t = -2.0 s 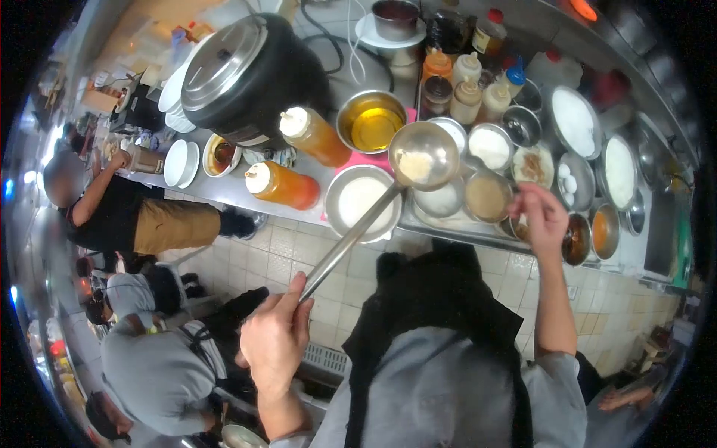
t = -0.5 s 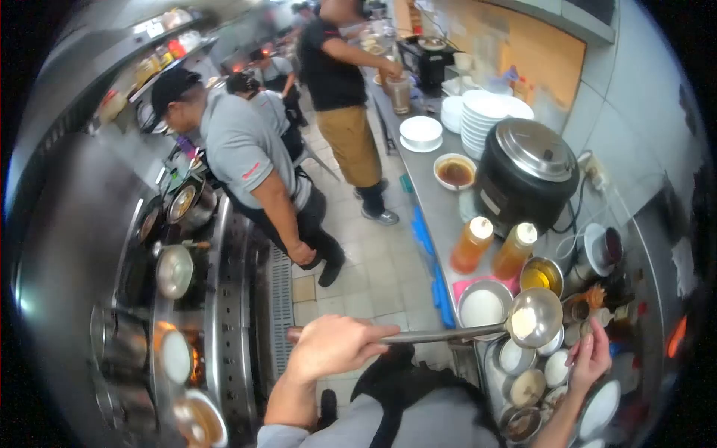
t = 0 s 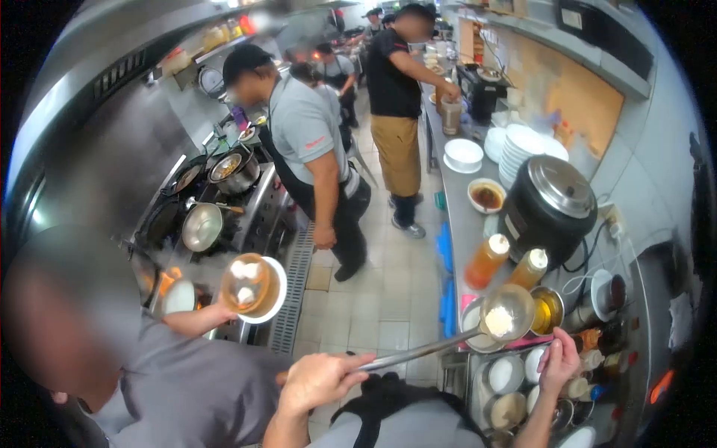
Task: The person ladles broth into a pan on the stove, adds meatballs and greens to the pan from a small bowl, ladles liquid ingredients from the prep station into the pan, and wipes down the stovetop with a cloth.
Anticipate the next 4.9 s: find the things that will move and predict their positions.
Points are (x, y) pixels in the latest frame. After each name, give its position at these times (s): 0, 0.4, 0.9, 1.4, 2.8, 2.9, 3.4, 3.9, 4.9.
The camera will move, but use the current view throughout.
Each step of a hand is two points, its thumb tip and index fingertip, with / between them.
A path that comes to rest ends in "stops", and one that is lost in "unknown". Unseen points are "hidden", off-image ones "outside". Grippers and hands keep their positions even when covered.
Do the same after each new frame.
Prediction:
long steel ladle with wooden grip: (437, 346) (430, 358) (375, 422) (236, 445) (174, 310) (173, 312) (155, 328) (164, 318) (170, 310)
left hand: (365, 377)/(371, 358) (366, 399)/(369, 380) outside/(322, 446) outside outside outside (221, 443)/(225, 443) (207, 419)/(213, 420) (179, 345)/(188, 352)
right hand: (557, 341)/(557, 329) (536, 336)/(533, 327) (480, 363)/(472, 358) (283, 429)/(280, 421) (183, 327)/(185, 324) (183, 332)/(186, 330) (159, 339)/(164, 340) (171, 340)/(176, 336) (179, 345)/(184, 334)

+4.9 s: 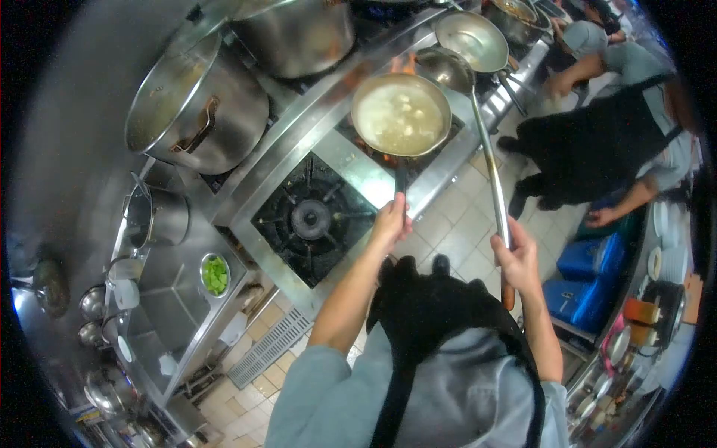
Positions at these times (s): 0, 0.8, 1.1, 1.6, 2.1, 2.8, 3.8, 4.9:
long steel ladle with wooden grip: (488, 155) (453, 145) (446, 145) (474, 164) (524, 226) (516, 199) (457, 152) (286, 221)
left hand: (400, 194)/(407, 210) (367, 274)/(375, 264) (358, 319)/(363, 312) (340, 297)/(347, 279) (352, 284)/(367, 265) (359, 298)/(362, 286) (332, 348)/(333, 348) (342, 350)/(346, 351)
right hand: (494, 240)/(499, 217) (471, 234)/(473, 213) (463, 232)/(467, 212) (469, 243)/(477, 223) (497, 274)/(496, 268) (506, 269)/(503, 251) (464, 210)/(465, 200) (358, 267)/(350, 256)

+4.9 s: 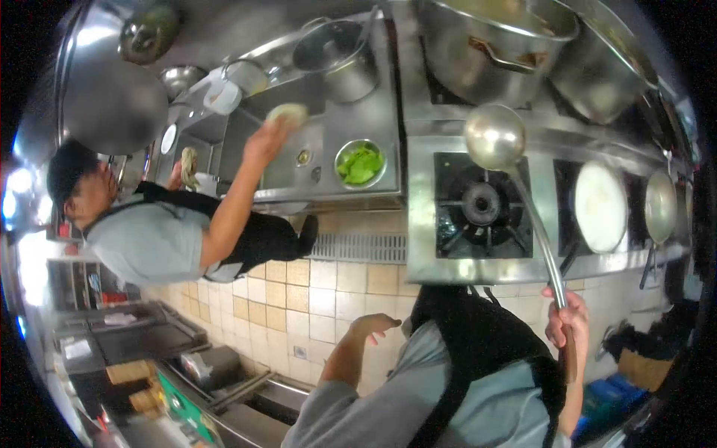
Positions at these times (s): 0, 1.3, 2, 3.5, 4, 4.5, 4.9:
long steel ladle with wooden grip: (534, 218) (452, 192) (598, 272) (611, 277) (621, 275) (614, 255) (615, 269)
beige wiping cloth: (288, 114) (288, 114) (459, 106) (487, 267) (576, 153) (482, 141) (455, 234)
left hand: (400, 323)/(395, 322) (326, 166)/(325, 157) (420, 112)/(421, 101) (454, 280)/(463, 268) (548, 158)/(555, 151) (460, 148)/(461, 145) (427, 242)/(430, 225)
right hand: (565, 310)/(550, 291) (506, 292)/(497, 269) (580, 350)/(572, 340) (584, 367)/(578, 351) (589, 359)/(584, 346) (586, 341)/(581, 330) (588, 361)/(583, 343)

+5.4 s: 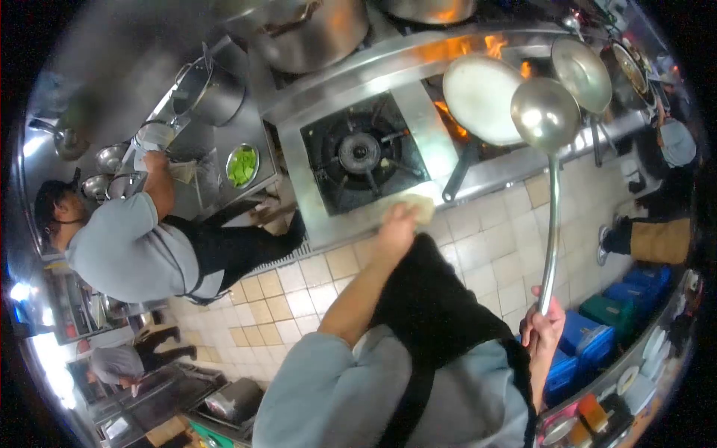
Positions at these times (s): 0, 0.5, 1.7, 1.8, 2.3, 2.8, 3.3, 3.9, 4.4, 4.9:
long steel ladle with wooden grip: (553, 196) (557, 154) (545, 129) (559, 147) (624, 226) (643, 223) (654, 181) (658, 179) (656, 201) (652, 199)
beige wiping cloth: (412, 209) (413, 40) (405, 107) (417, 120) (464, 177) (540, 164) (510, 52) (528, 97) (565, 151) (526, 163)
left hand: (408, 224)/(416, 210) (412, 47)/(417, 38) (398, 112)/(405, 101) (412, 125)/(422, 115) (474, 182)/(470, 171) (544, 170)/(550, 162) (521, 56)/(512, 49) (537, 107)/(530, 98) (578, 160)/(576, 146) (537, 176)/(544, 161)
right hand: (540, 314)/(534, 290) (531, 268)/(530, 256) (517, 230)/(518, 228) (527, 249)/(527, 243) (594, 309)/(589, 295) (620, 296)/(617, 285) (648, 233)/(642, 233) (656, 236)/(649, 230) (653, 268)/(647, 259) (651, 272)/(643, 264)

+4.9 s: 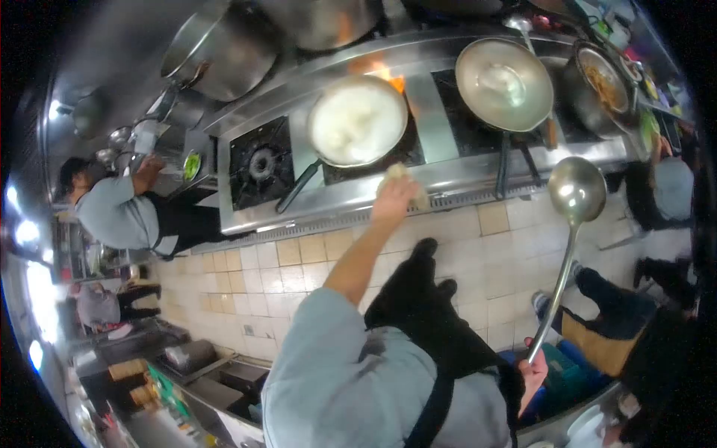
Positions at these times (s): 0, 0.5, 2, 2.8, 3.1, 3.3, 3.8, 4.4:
long steel ladle with wooden grip: (569, 258) (516, 260) (362, 197) (252, 176) (180, 181) (157, 182) (153, 176) (163, 173)
beige wiping cloth: (404, 186) (372, 197) (224, 205) stops
left hand: (402, 200)/(413, 185) (368, 211)/(378, 194) (269, 296)/(256, 283) (230, 281)/(224, 275) (123, 207)/(111, 203) (114, 190)/(104, 183) (116, 189)/(108, 180) (108, 193)/(105, 187)
right hand: (524, 361)/(527, 342) (485, 372)/(495, 345) (363, 274)/(368, 256) (267, 240)/(278, 230) (181, 209)/(190, 206) (158, 195)/(165, 195) (158, 191)/(162, 191) (161, 205)/(170, 201)

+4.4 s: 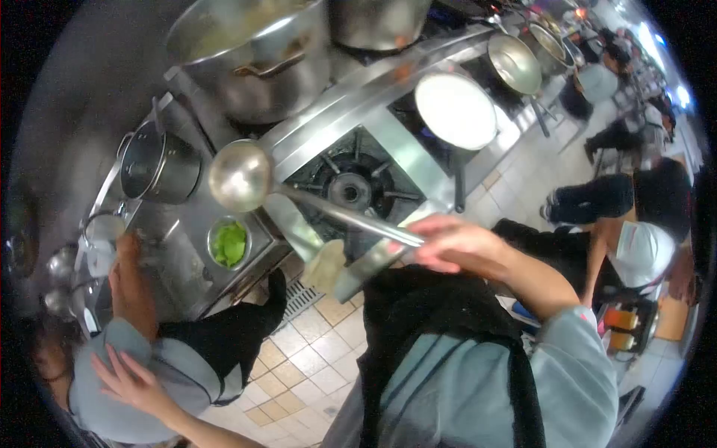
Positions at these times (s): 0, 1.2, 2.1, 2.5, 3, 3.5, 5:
long steel ladle with wooden grip: (342, 213) (566, 199) (562, 228) (550, 235) (547, 234) (545, 233) (539, 230)
left hand: (119, 356)/(105, 345) (470, 194)/(459, 183) (504, 200)/(501, 203) (491, 170)/(492, 176) (486, 173)/(485, 175) stops
right hand: (422, 255)/(397, 252) (570, 245)/(566, 237) (569, 254)/(565, 253) (558, 259)/(553, 257) (552, 256)/(547, 254) (550, 252)/(544, 250) (543, 247)/(538, 245)

